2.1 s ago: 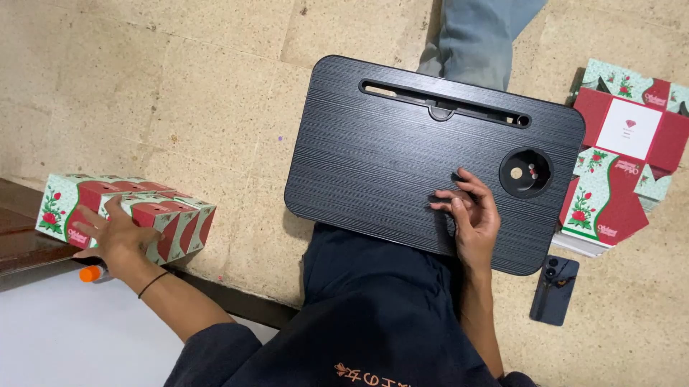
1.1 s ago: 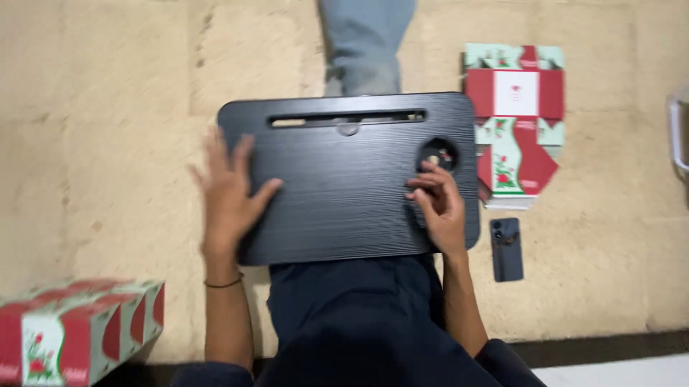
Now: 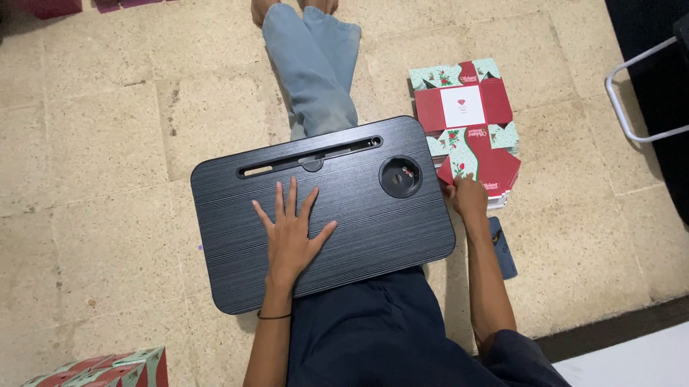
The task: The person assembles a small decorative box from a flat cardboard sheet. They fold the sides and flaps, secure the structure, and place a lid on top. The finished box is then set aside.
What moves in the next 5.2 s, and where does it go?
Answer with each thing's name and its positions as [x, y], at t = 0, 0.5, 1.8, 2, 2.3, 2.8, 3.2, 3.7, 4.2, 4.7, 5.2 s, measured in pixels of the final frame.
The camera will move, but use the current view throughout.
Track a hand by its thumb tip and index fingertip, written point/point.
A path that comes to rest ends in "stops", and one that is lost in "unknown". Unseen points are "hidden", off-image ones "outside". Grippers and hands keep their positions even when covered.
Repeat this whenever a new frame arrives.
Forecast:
red and mint floral cardboard box sheet: [467, 129] [503, 85] [265, 213] [257, 217] stops
left hand: [339, 224]/[318, 189] [338, 224]/[317, 189] [162, 235]/[154, 238] [194, 229]/[167, 215] [326, 230]/[308, 199] [289, 230]/[287, 193] [317, 223]/[312, 195] [316, 221]/[311, 194] [316, 221]/[310, 193] [317, 222]/[318, 195] [326, 217]/[317, 185]
right hand: [448, 188]/[454, 180] [520, 139]/[509, 153] [325, 297]/[309, 278] [359, 223]/[352, 203] [352, 212]/[365, 188] [320, 251]/[318, 211] [321, 233]/[322, 193] [323, 195]/[319, 164] [328, 183]/[338, 182] [329, 166]/[343, 170] [330, 167]/[343, 171]

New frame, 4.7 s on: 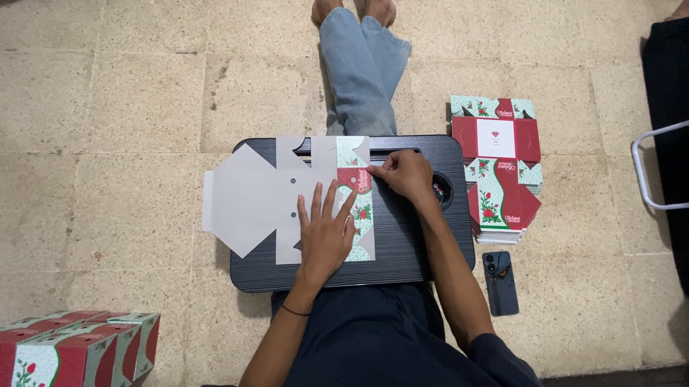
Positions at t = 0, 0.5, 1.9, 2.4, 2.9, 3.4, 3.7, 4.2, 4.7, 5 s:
left hand: [350, 219]/[356, 193] [359, 215]/[356, 184] [353, 214]/[356, 181] [354, 214]/[357, 181] [353, 215]/[356, 182] [354, 214]/[357, 182] [355, 214]/[357, 180] [349, 205]/[336, 172] [377, 232]/[383, 201] [353, 225]/[357, 209]
right hand: [372, 168]/[384, 174] [372, 169]/[384, 175] [375, 197]/[381, 204] [376, 214]/[382, 219] [376, 224]/[382, 230] [374, 229]/[384, 233] [369, 198]/[378, 210] [366, 169]/[371, 163] [384, 167]/[382, 160] [381, 175]/[390, 153]

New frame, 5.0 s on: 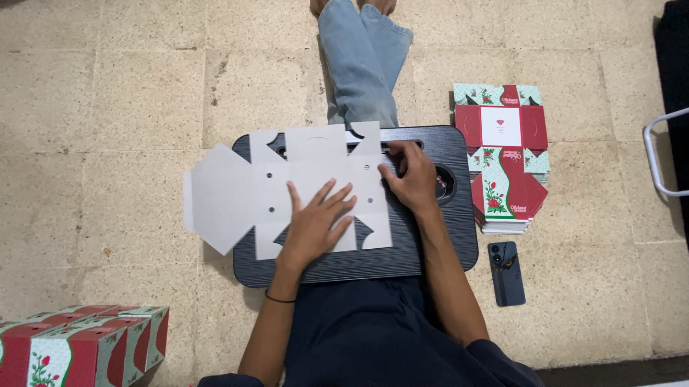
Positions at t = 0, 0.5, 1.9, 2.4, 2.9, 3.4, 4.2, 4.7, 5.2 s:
left hand: [354, 218]/[357, 201] [338, 249]/[335, 201] [348, 205]/[333, 180] [361, 210]/[342, 179] [341, 207]/[342, 181] [339, 206]/[347, 192] [363, 212]/[349, 191] [333, 208]/[348, 190] [335, 208]/[349, 192]
right hand: [382, 166]/[391, 144] [351, 190]/[349, 164] [354, 189]/[352, 164] [353, 191]/[353, 164] [353, 191]/[354, 164] [354, 190]/[356, 160] [354, 191]/[355, 158] [356, 191]/[374, 138] [358, 192]/[364, 143]

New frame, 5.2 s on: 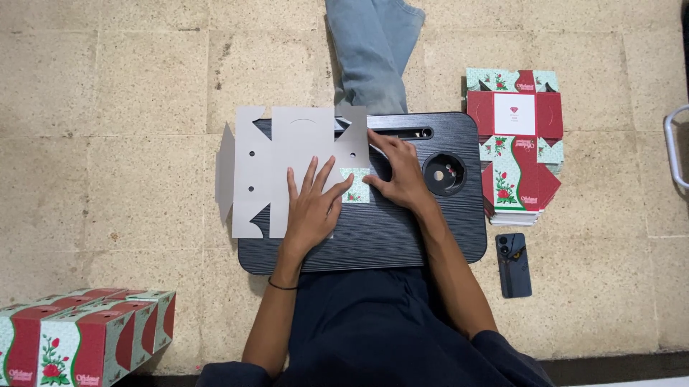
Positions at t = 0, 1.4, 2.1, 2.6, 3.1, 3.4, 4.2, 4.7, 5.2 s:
red and mint floral cardboard box sheet: [291, 172] [292, 176] [292, 176] [292, 175] [292, 176] [292, 175] [311, 189] stops
left hand: [340, 197]/[355, 180] [346, 201]/[353, 177] [347, 201]/[356, 172] [347, 201]/[357, 173] [347, 201]/[355, 173] [347, 201]/[356, 172] [391, 219]/[397, 197] [391, 220]/[389, 204] [390, 218]/[365, 191]
right hand: [364, 181]/[371, 129] [351, 170]/[345, 156] [366, 163]/[364, 157] [360, 164]/[356, 152] [353, 166]/[345, 152] [368, 163]/[363, 154] [374, 159]/[384, 133] [385, 157]/[371, 156] [362, 172]/[356, 157]

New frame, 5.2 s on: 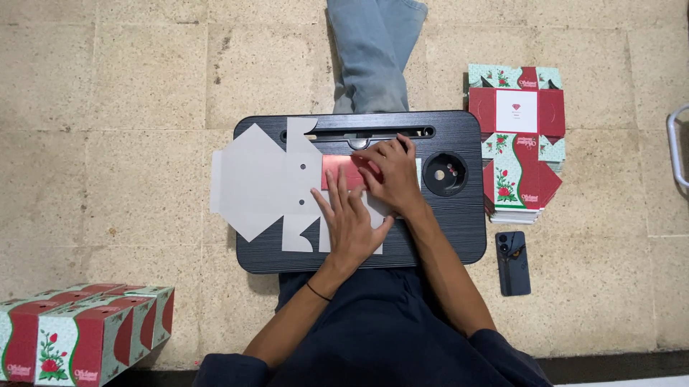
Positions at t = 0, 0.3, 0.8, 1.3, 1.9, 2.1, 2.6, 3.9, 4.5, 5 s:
red and mint floral cardboard box sheet: [312, 185] [313, 183] [311, 182] [311, 182] [315, 179] [316, 178] [322, 178] [339, 178] stops
left hand: [390, 216]/[365, 189] [389, 216]/[361, 177] [357, 207]/[351, 178] [357, 205]/[351, 173] [362, 200]/[355, 167] [363, 199]/[356, 167] [369, 199]/[362, 167] [381, 248]/[379, 178] [389, 239]/[390, 179] [336, 247]/[371, 191]
right hand: [361, 169]/[355, 154] [357, 171]/[344, 158] [349, 173]/[332, 157] [372, 174]/[370, 164] [375, 186]/[380, 158] [393, 184]/[411, 155] [398, 183]/[407, 161] [415, 177]/[403, 160] stops

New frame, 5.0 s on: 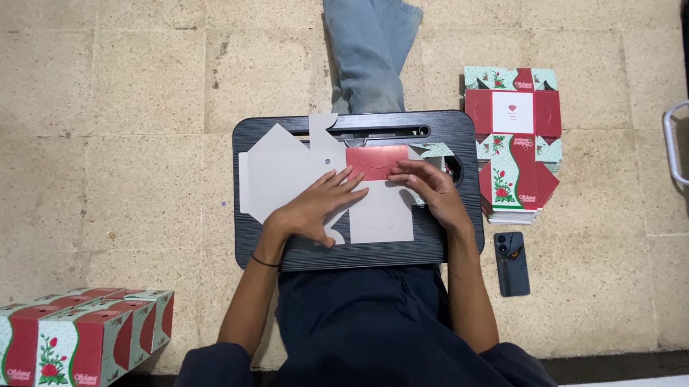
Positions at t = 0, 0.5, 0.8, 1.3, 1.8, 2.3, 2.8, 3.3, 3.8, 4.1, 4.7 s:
left hand: [334, 247]/[368, 192] [344, 244]/[368, 193] [329, 248]/[367, 198] [332, 247]/[367, 197] [347, 242]/[371, 192] [365, 199]/[366, 185] [366, 203]/[363, 173] [371, 207]/[363, 179] [368, 202]/[362, 174] [367, 200]/[363, 173] [359, 202]/[362, 172]
right hand: [410, 178]/[399, 162] [410, 178]/[399, 161] [409, 178]/[399, 162] [409, 178]/[399, 162] [409, 179]/[398, 162] [424, 167]/[399, 161] [394, 183]/[395, 166] [387, 187]/[387, 175] [387, 188]/[386, 173] [375, 200]/[378, 178] [385, 199]/[378, 178]

